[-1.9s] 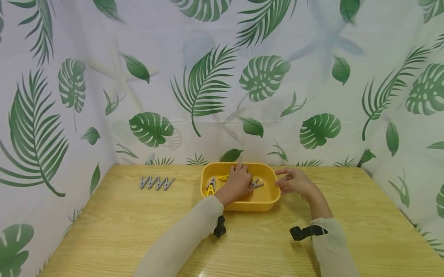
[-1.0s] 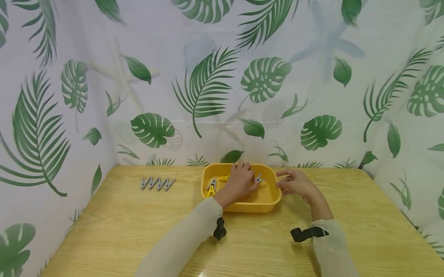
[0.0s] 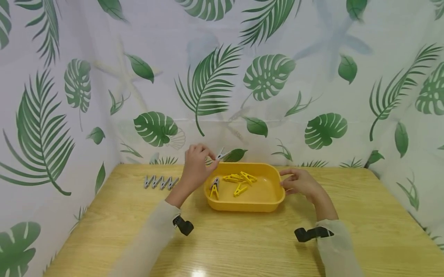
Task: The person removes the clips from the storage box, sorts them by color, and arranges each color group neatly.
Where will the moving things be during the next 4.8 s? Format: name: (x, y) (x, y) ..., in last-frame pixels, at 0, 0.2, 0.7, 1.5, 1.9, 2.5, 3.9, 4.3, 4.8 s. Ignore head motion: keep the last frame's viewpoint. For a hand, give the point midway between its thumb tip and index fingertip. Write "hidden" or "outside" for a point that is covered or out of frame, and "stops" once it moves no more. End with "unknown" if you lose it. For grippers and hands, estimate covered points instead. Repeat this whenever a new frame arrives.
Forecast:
gray clothespin: (220, 156) (208, 158) (186, 175) (179, 183) stops
gray clothespin: (216, 183) (216, 183) (216, 183) (216, 183) (216, 183) (216, 183) hidden hidden (225, 184)
left hand: (224, 159) (212, 162) (192, 173) (185, 183) (186, 183) (187, 182) (227, 177) (229, 179) (231, 181)

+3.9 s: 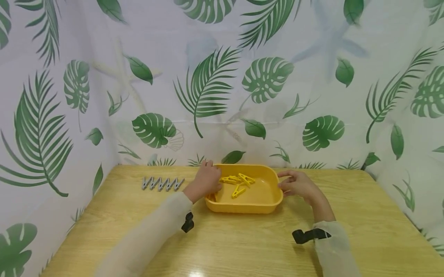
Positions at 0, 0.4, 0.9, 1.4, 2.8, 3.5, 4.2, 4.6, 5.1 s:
gray clothespin: hidden hidden (223, 185) (226, 183) (187, 173) (185, 185) stops
left hand: (225, 178) (228, 180) (229, 182) (233, 180) (197, 171) (196, 181) stops

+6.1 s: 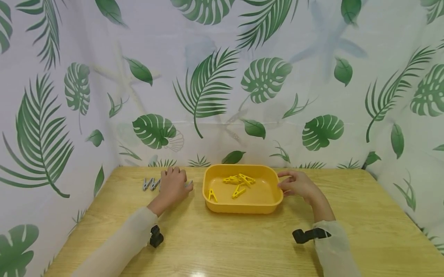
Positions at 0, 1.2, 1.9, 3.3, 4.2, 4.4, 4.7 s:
yellow clothespin: (238, 191) (238, 191) (239, 191) (238, 190) (232, 177) (217, 173) (185, 174)
left hand: (198, 180) (230, 177) (244, 188) (239, 192) (233, 177) (218, 175) (190, 176)

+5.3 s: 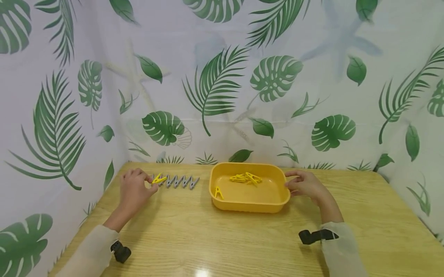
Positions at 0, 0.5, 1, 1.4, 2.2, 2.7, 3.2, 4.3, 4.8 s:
yellow clothespin: (159, 180) (151, 187) (151, 192) stops
yellow clothespin: (254, 178) (254, 178) (254, 178) (254, 178) (254, 178) (254, 178) (254, 178) (252, 180) (246, 172)
left hand: (166, 181) (159, 187) (157, 196) (159, 197) (193, 171) (240, 169) (253, 172) (252, 178) (246, 174)

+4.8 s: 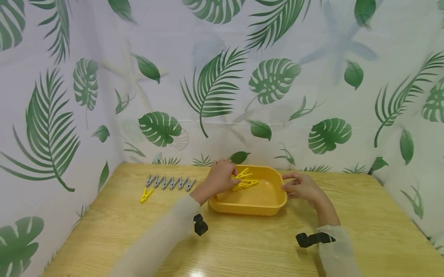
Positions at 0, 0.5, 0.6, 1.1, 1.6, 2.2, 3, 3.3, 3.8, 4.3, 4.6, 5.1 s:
yellow clothespin: (243, 174) (209, 165) (201, 164) (170, 171) (161, 187) (157, 192) (155, 195) stops
left hand: (243, 176) (212, 169) (205, 169) (175, 176) (165, 189) (164, 194) (163, 197) (163, 196) (180, 178) (222, 174) (232, 178) (234, 181)

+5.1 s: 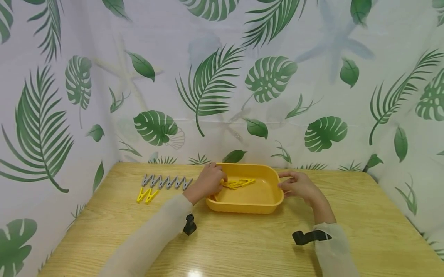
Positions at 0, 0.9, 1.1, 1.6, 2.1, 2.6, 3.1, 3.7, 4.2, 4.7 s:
yellow clothespin: (229, 185) (229, 185) (228, 184) (225, 183) (209, 173) (175, 172) (167, 187) (163, 191) (163, 194) (162, 196)
left hand: (231, 180) (231, 184) (232, 183) (231, 181) (214, 174) (183, 173) (175, 186) (173, 191) (172, 195) (171, 197)

